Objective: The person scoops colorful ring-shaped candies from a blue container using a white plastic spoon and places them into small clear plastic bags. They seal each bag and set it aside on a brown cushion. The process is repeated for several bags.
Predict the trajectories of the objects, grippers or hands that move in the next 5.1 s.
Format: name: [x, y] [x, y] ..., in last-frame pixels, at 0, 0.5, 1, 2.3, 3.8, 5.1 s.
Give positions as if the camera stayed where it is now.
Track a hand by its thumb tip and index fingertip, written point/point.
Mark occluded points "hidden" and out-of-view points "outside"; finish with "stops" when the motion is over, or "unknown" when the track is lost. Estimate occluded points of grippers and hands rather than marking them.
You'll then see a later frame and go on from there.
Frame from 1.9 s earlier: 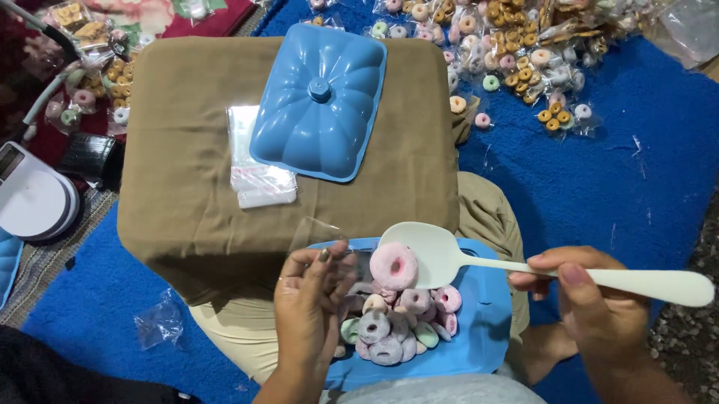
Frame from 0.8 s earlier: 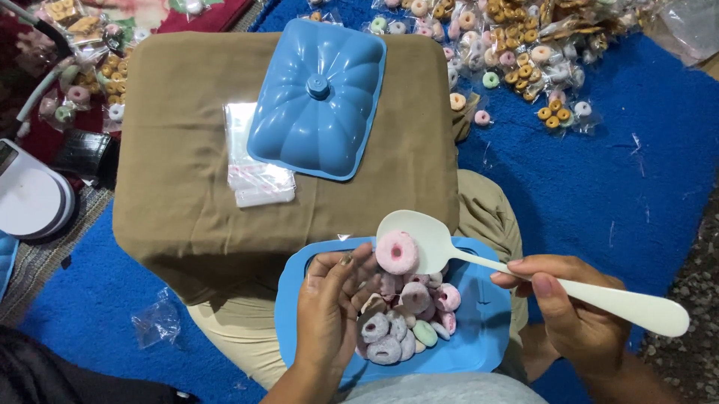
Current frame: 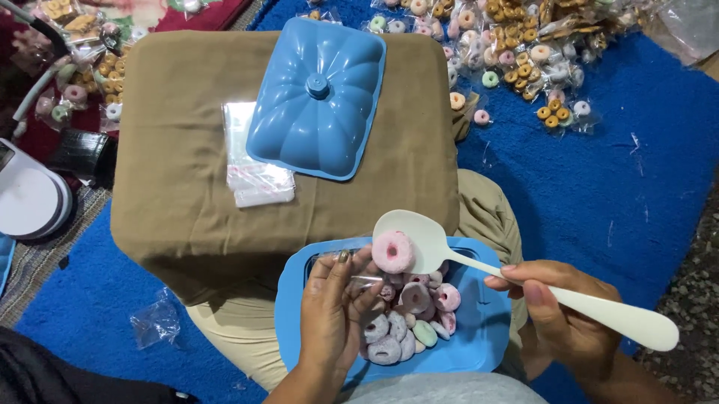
white plastic spoon: [508, 276] [501, 283] [491, 299] [493, 364] [446, 342] [446, 342]
pink ring candy: [392, 251] [390, 254] [390, 254] [263, 245] [384, 242] [420, 267]
small clear plastic bag: [355, 269] [357, 268] [353, 258] [270, 238] [384, 235] [421, 255]
left hand: [344, 257]/[344, 262] [349, 255]/[349, 257] [347, 254]/[349, 250] [240, 254]/[263, 232] [370, 266]/[375, 230] [403, 276]/[401, 254]
right hand: [529, 282]/[507, 270] [522, 292]/[500, 282] [522, 340]/[503, 311] [503, 377]/[477, 366] [420, 256]/[424, 251] [445, 271]/[455, 260]

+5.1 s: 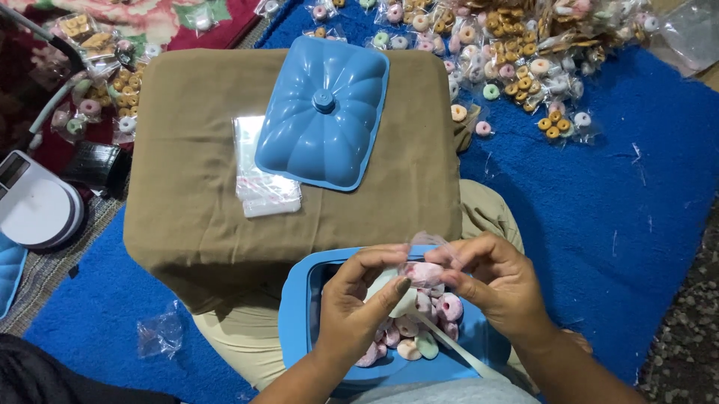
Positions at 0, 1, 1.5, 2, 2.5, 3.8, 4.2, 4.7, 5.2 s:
pink ring candy: [421, 274] [410, 273] [406, 263] [402, 269] [404, 275] [392, 268] [390, 272] stops
small clear plastic bag: [422, 261] [411, 257] [407, 250] [403, 255] [402, 264] [394, 259] [392, 263] stops
left hand: [405, 282]/[403, 261] [394, 266]/[394, 243] [384, 249]/[389, 239] [379, 254]/[386, 241] [386, 259]/[390, 235] [365, 258]/[362, 223] [363, 260]/[366, 235] [357, 261]/[364, 246] [358, 263]/[366, 246]
right hand: [446, 278]/[456, 267] [438, 258]/[443, 255] [437, 244]/[440, 245] [441, 245]/[445, 244] [396, 245]/[398, 230] [553, 261]/[566, 252] [532, 216]/[539, 221] [548, 196]/[536, 194] [539, 254]/[534, 258]

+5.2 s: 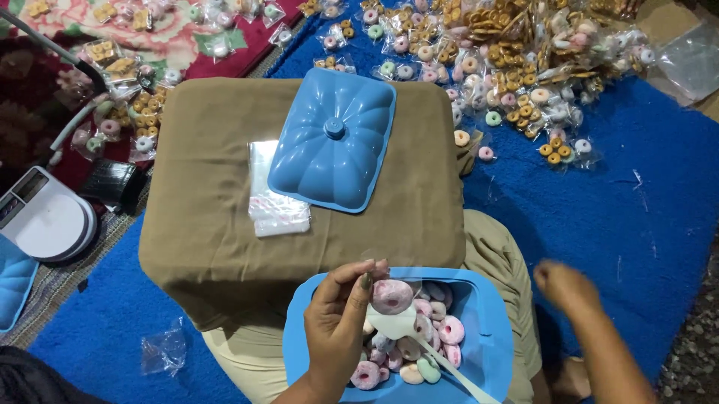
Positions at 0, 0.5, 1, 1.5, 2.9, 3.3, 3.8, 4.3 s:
pink ring candy: [392, 296] [403, 296] [416, 304] [417, 307] [421, 316] [425, 320] [418, 318] [492, 149]
small clear plastic bag: [394, 287] [405, 289] [415, 295] [417, 295] [424, 309] [425, 315] [418, 313] [501, 145]
left hand: [364, 283]/[372, 266] [379, 285]/[387, 269] [389, 287]/[386, 256] [387, 289]/[387, 262] [395, 309]/[379, 277] [403, 317]/[395, 302] [390, 313]/[375, 285] [241, 290]/[224, 269]
right hand: [542, 278]/[537, 281] [428, 276]/[430, 269] [444, 280]/[439, 271] [448, 283]/[428, 249] [493, 292]/[470, 267] [449, 304]/[436, 292] [451, 302]/[429, 290] [552, 134]/[542, 122]

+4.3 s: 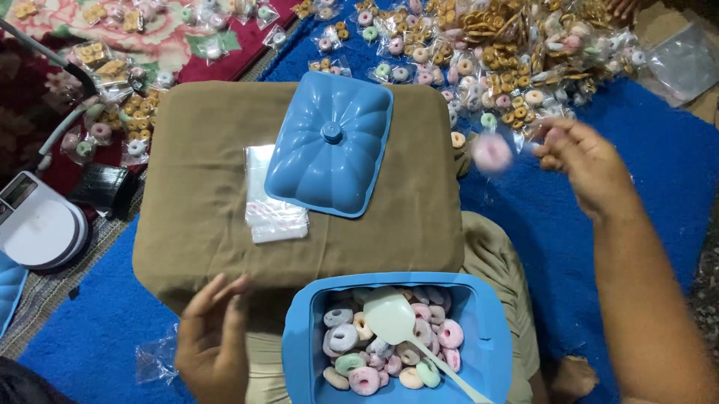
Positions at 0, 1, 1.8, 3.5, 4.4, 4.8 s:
blue plastic container: [397, 341] [393, 346] [391, 359] [347, 388] [376, 371] [377, 364]
left hand: [241, 299]/[224, 279] [256, 191]/[241, 187] [148, 278]/[123, 268] [235, 342]/[227, 325] [191, 331]/[177, 323] [249, 179]/[241, 176]
right hand: [551, 137]/[540, 126] [464, 290]/[458, 274] [471, 309]/[462, 303] [444, 363]/[433, 353] [469, 325]/[459, 322] [463, 314]/[452, 307]

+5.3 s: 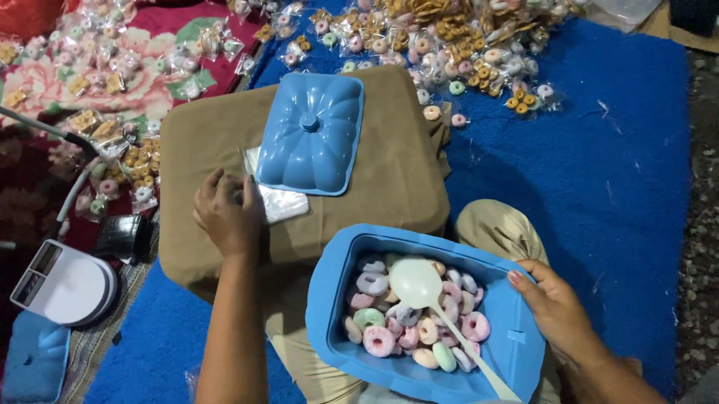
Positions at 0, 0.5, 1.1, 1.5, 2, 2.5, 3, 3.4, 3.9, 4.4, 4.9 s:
white plastic spoon: [458, 334] [458, 334] [458, 334] [458, 334] [458, 334] [458, 334] [458, 334] [458, 334] [483, 347] [472, 349] [472, 349]
blue plastic container: [425, 315] [410, 320] [401, 321] [393, 333] [401, 327] [420, 313] [424, 320] [434, 324] [425, 320] stops
small clear plastic bag: [258, 191] [258, 200] [261, 200] [255, 199] [236, 205] [277, 210] [294, 212] [330, 186] [311, 206] [394, 243] [378, 243]
left hand: [249, 182]/[246, 191] [235, 199]/[237, 209] [251, 207]/[248, 219] [251, 211]/[248, 222] [219, 218]/[224, 223] [276, 234]/[285, 231] [296, 223]/[303, 225] [340, 189]/[344, 185] [311, 214]/[318, 214] [385, 239]/[374, 224] [371, 245]/[368, 231]
right hand: [511, 276]/[505, 277] [490, 276]/[486, 280] [484, 279]/[480, 281] [483, 303]/[477, 304] [483, 279]/[480, 283] [501, 262]/[494, 264] [529, 308]/[535, 316] [531, 362]/[545, 370] [521, 373]/[541, 372] [469, 249]/[451, 226] [469, 292]/[448, 271]

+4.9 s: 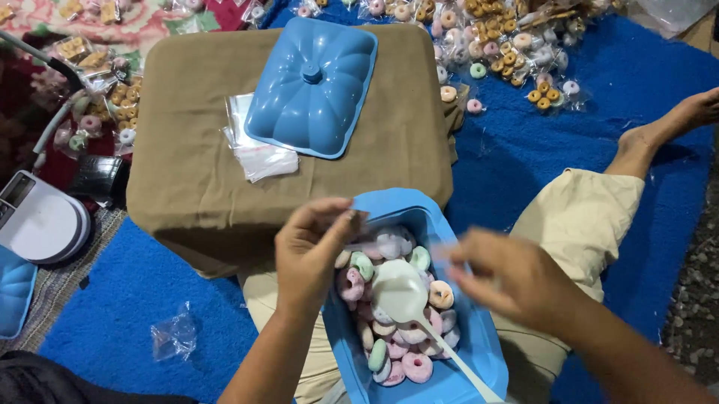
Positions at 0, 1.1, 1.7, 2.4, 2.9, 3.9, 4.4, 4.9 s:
white plastic spoon: [446, 349] [472, 318] [490, 304] [455, 357] [452, 349] [508, 297] [449, 264] [462, 255]
small clear plastic bag: [362, 219] [311, 211] [307, 204] [315, 202] [318, 208] [307, 204] stops
pink ring candy: hidden hidden hidden hidden hidden [370, 247] [376, 251] [383, 262]
left hand: [354, 220]/[353, 204] [312, 210]/[313, 204] [304, 210]/[303, 203] [314, 210]/[311, 205] [312, 213]/[310, 209] [299, 207]/[298, 204] stops
right hand: [455, 286]/[435, 261] [520, 334]/[478, 317] [539, 325]/[505, 301] [483, 369]/[460, 361] [465, 359]/[467, 321] [585, 338]/[535, 299] [502, 294]/[471, 266] [516, 260]/[489, 247]

